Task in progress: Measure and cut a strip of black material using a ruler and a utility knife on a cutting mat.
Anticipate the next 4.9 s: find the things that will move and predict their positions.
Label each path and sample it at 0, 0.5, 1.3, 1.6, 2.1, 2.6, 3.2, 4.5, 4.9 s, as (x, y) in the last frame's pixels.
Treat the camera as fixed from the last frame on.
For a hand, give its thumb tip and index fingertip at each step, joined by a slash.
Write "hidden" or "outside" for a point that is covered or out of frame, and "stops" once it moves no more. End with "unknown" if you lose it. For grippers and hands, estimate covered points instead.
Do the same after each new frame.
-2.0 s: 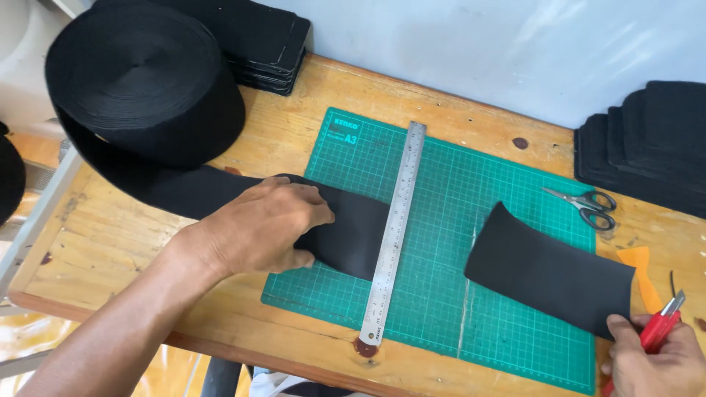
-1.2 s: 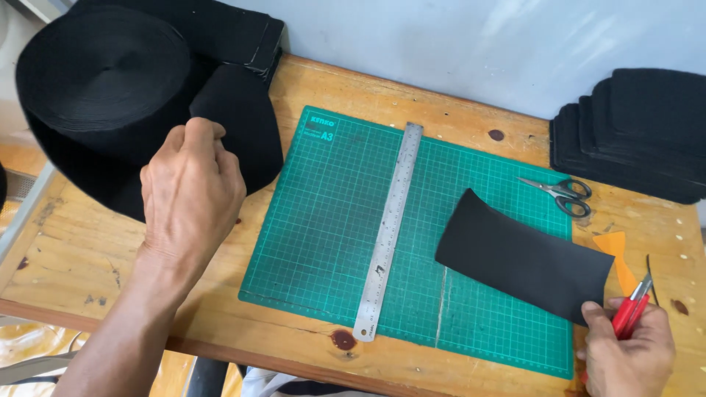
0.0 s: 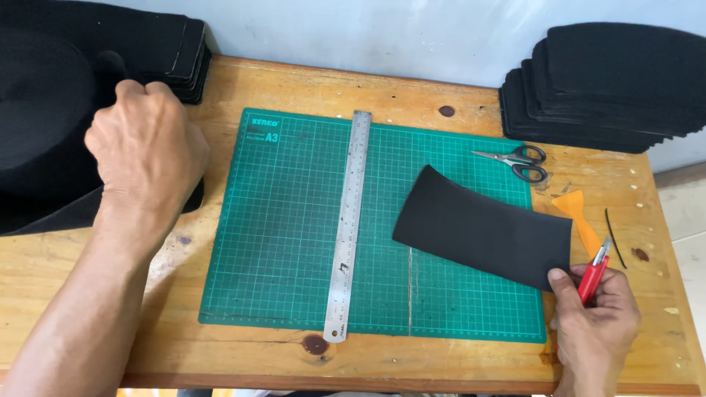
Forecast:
roll of black material: (61, 132) (133, 145) stops
black rectangular strip: (482, 229) (463, 223) (449, 212) (449, 212) (444, 211) (430, 174) (399, 179) (414, 158) (419, 155)
steel ruler: (349, 224) (349, 224) (309, 198) (293, 184) (289, 183) (291, 181) (301, 182) (297, 221) (312, 221)
red utility knife: (589, 285) (571, 291) (569, 246) (561, 247) (552, 254) stops
left hand: (168, 124)/(160, 117) (319, 173)/(286, 159) (344, 215)/(323, 152) (330, 183)/(315, 137) (332, 198)/(307, 159) (302, 188)/(289, 147) (315, 186)/(302, 148) (374, 211)/(394, 212) (394, 219)/(402, 212)
right hand: (558, 269)/(574, 274) (541, 271)/(553, 278) (564, 257)/(586, 230) (557, 251)/(568, 229) (546, 242)/(539, 220) (437, 263)/(423, 241) (457, 236)/(455, 224) (457, 223)/(455, 219) (466, 223)/(456, 214)

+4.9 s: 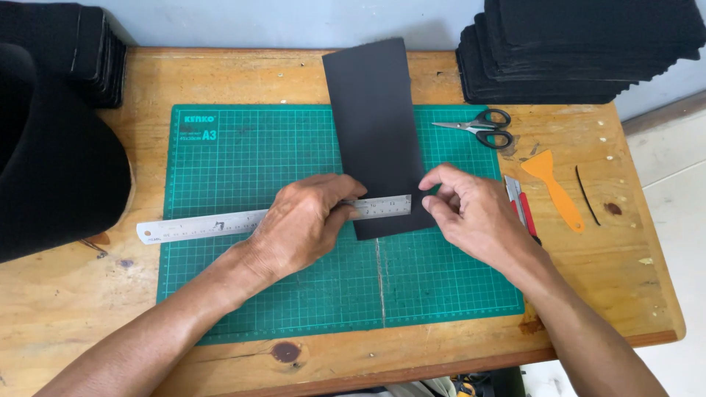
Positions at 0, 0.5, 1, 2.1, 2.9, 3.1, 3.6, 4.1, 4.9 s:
steel ruler: (276, 218) (296, 226) (298, 228) stops
left hand: (353, 208)/(362, 200) (345, 211)/(373, 205) (345, 217)/(367, 208) (340, 209)/(360, 208) (350, 216)/(368, 204) (349, 217)/(368, 205) (338, 220)/(367, 207) (336, 220)/(370, 211) (339, 233)/(366, 211)
right hand: (432, 202)/(421, 194) (430, 197)/(416, 196) (421, 213)/(420, 202) (425, 212)/(415, 192) (422, 205)/(417, 197) (422, 207)/(417, 199) (419, 208)/(417, 199) (416, 210)/(415, 198) (414, 212)/(415, 205)

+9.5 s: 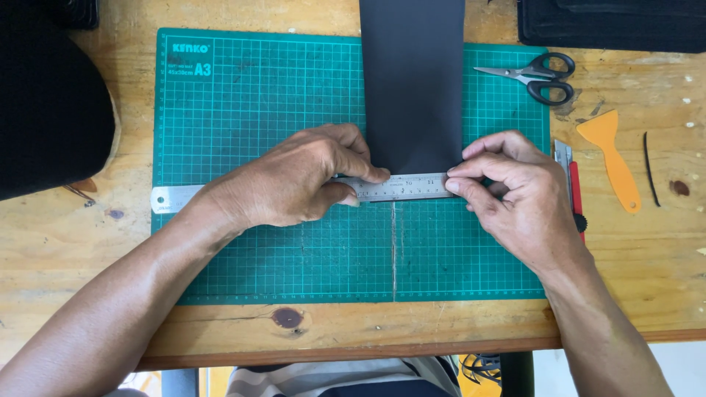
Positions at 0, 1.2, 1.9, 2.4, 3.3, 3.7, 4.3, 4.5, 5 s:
black rectangular strip: (414, 88) (414, 88) (414, 88) (418, 82) (426, 75) (426, 75) (415, 83) stops
steel ruler: (301, 193) (302, 192) (301, 194) (302, 194) (312, 182) (310, 183) (303, 187) stops
red utility knife: (575, 197) (575, 197) (575, 197) (575, 197) (577, 206) (572, 202) (598, 205) stops
left hand: (352, 199)/(386, 175) (351, 199)/(384, 175) (359, 199)/(388, 183) (418, 189)/(448, 195) (425, 189)/(450, 191) (417, 190)/(448, 189) (367, 191)/(385, 172) (353, 200)/(378, 174) (352, 199)/(378, 174)
right hand: (450, 180)/(449, 171) (450, 180)/(449, 171) (451, 181)/(448, 175) (452, 181)/(451, 177) (576, 199)/(586, 170) (547, 201)/(581, 157) (452, 200)/(443, 177) (450, 199)/(443, 173) (449, 196)/(441, 167)

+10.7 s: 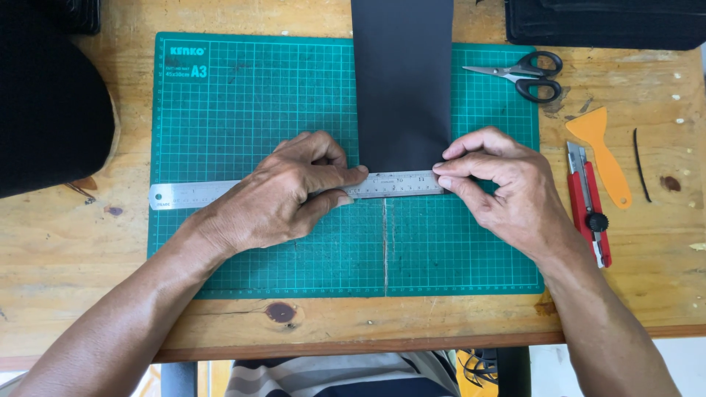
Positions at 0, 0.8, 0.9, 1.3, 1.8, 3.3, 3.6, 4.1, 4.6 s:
black rectangular strip: (403, 85) (403, 83) (402, 82) (405, 81) (408, 82) (417, 78) stops
steel ruler: (297, 190) (296, 190) (296, 191) (296, 189) (298, 190) (308, 187) stops
red utility knife: (588, 204) (588, 204) (588, 204) (588, 204) (588, 204) (501, 254) (485, 251) (480, 241) (476, 241)
left hand: (346, 200)/(366, 182) (347, 201)/(368, 177) (346, 202)/(369, 176) (366, 183)/(389, 177) (397, 189)/(431, 191) (419, 216)/(427, 205) (419, 220)/(447, 195) stops
right hand: (439, 179)/(434, 170) (434, 182)/(437, 169) (435, 180)/(434, 178) (435, 181)/(431, 182) (436, 182)/(434, 185) (489, 259)/(493, 234) (471, 257)/(482, 214) (468, 244)/(474, 199) (466, 244)/(470, 197)

